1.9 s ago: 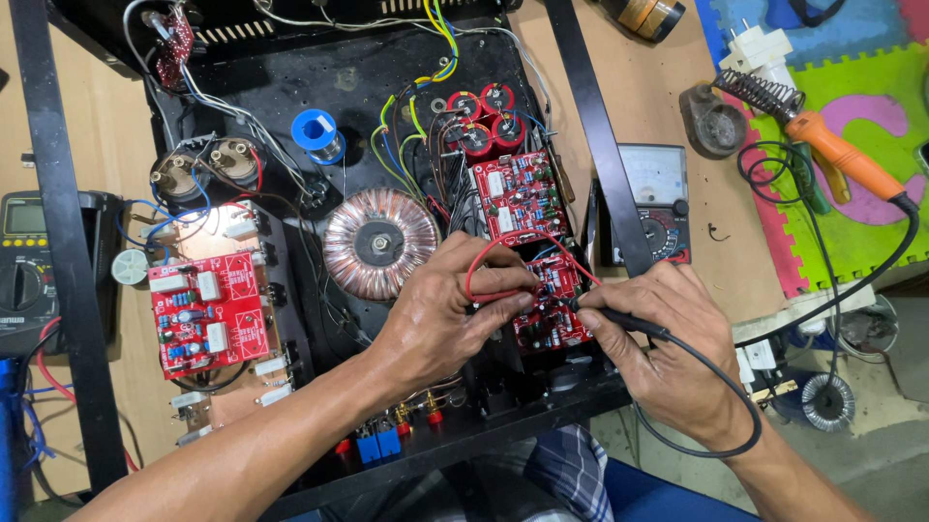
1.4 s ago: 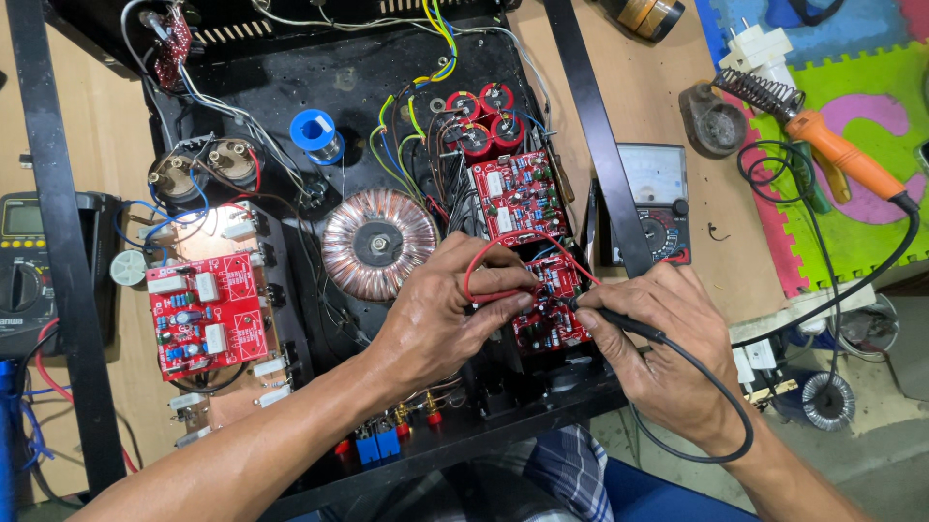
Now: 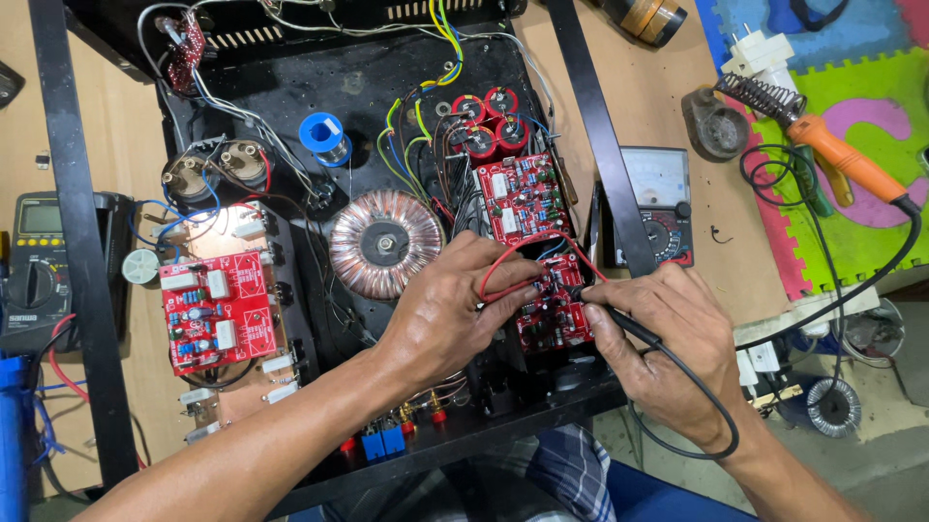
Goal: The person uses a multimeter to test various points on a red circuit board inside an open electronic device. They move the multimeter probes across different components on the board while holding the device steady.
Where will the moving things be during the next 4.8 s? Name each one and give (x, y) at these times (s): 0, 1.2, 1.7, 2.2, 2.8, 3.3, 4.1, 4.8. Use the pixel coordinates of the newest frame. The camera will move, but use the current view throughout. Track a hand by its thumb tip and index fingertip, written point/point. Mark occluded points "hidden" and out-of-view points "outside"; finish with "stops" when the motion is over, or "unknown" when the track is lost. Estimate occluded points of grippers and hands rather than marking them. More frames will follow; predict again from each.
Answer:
red multimeter probe: (508, 290) (512, 290) (513, 292) (512, 293) (501, 275) (505, 271) (508, 252) (502, 251)
left hand: (535, 292)/(544, 271) (541, 297)/(548, 279) (541, 297)/(549, 281) (541, 295)/(548, 278) (530, 281)/(530, 274) (527, 281)/(529, 269) (528, 260)/(527, 255) (526, 260)/(526, 255)

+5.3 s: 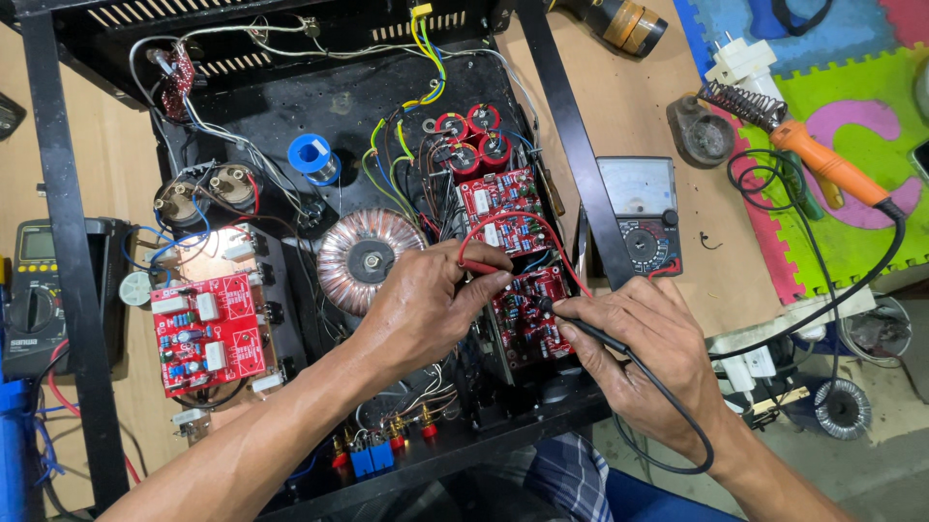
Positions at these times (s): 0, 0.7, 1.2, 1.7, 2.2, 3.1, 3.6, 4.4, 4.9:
red multimeter probe: (483, 268) (483, 266) (483, 267) (481, 266) (481, 266) (481, 266) (480, 265) (477, 267) (506, 272)
black multimeter probe: (592, 332) (593, 330) (591, 330) (591, 330) (592, 332) (591, 332) (592, 332) (613, 339) (598, 346)
left hand: (506, 276)/(508, 272) (503, 276)/(506, 274) (503, 276)/(507, 276) (502, 275)/(506, 273) (501, 275)/(507, 273) (502, 275)/(506, 275) (502, 275)/(506, 275) (502, 278)/(499, 283) (524, 290)/(514, 284)

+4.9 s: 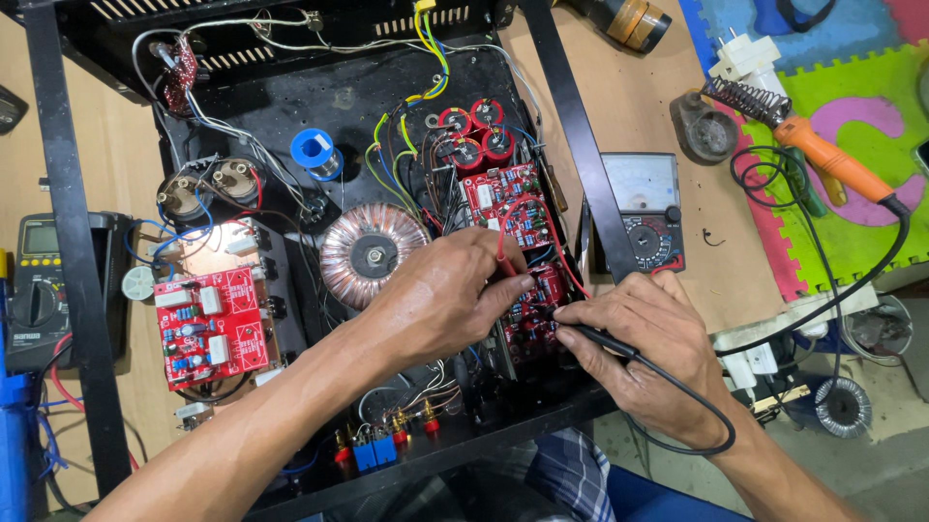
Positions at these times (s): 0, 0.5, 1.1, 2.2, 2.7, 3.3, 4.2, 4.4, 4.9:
red multimeter probe: (509, 267) (534, 263) (542, 258) (543, 257) (533, 255) (535, 257) (533, 256) (531, 257) (524, 255)

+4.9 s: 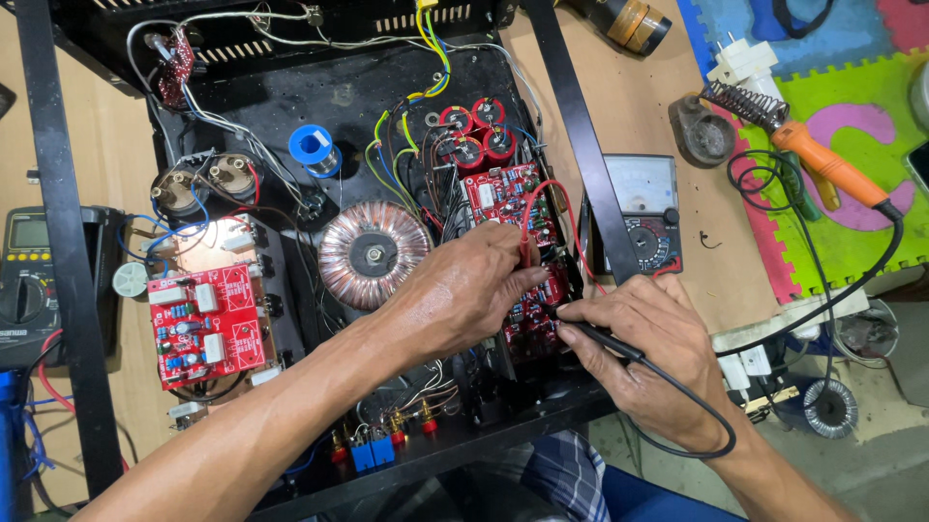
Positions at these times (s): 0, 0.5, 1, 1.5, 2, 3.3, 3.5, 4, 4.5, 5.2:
red multimeter probe: (525, 255) (525, 257) (524, 257) (494, 295) (511, 293) (523, 318) (523, 317) (524, 310) (516, 281) (533, 284)
black multimeter probe: (605, 339) (601, 343) (599, 344) (605, 361) (602, 348) (605, 341) stops
left hand: (541, 275)/(523, 277) (540, 279)/(532, 275) (540, 278)/(529, 277) (515, 315)/(524, 307) (524, 315)/(512, 310) (522, 324)/(510, 322) (514, 325)/(505, 328) (534, 322)/(510, 315) (532, 302)/(516, 291) (540, 305)/(512, 300)
right hand: (562, 331)/(563, 311) (558, 332)/(557, 316) (557, 332)/(556, 316) (562, 345)/(563, 335) (562, 343)/(559, 324) (566, 341)/(568, 323) (566, 342)/(566, 324) (562, 341)/(567, 327) (564, 339)/(562, 319) (566, 339)/(564, 316)

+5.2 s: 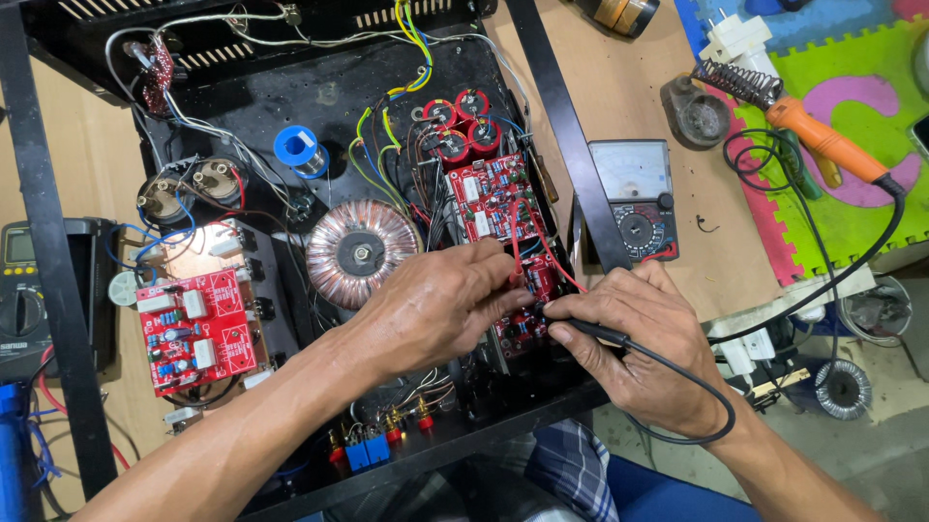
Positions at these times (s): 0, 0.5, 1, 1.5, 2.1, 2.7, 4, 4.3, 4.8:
black multimeter probe: (592, 329) (591, 333) (591, 333) (592, 334) (591, 334) (609, 350) (602, 352) stops
left hand: (526, 298)/(498, 294) (524, 293)/(489, 297) (524, 294)/(507, 295) (525, 294)/(492, 300) (525, 294)/(496, 298) (539, 311)/(535, 303) (539, 311)/(520, 313) (537, 311)/(524, 312) (537, 310)/(528, 309)
right hand: (551, 331)/(549, 308) (548, 332)/(545, 308) (550, 333)/(546, 313) (551, 333)/(546, 313) (550, 333)/(544, 313) (559, 341)/(562, 338) (555, 345)/(554, 338) stops

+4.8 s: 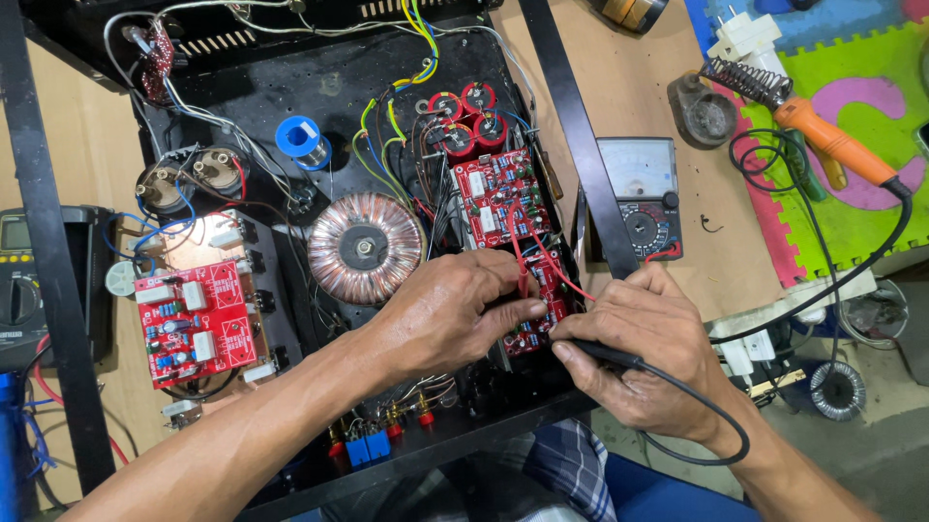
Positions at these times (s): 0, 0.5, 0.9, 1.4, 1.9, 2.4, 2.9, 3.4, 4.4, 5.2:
red multimeter probe: (524, 287) (519, 287) (520, 292) (519, 291) (520, 290) (519, 290) (519, 290) (526, 306) (525, 298) (536, 315)
left hand: (542, 307)/(533, 306) (542, 306)/(530, 308) (541, 312)/(535, 306) (541, 308)/(535, 308) (541, 309)/(530, 311) (540, 308)/(534, 309) (543, 309)/(529, 309) (549, 329)/(550, 318) (549, 321)/(541, 314) (551, 342)/(552, 329)

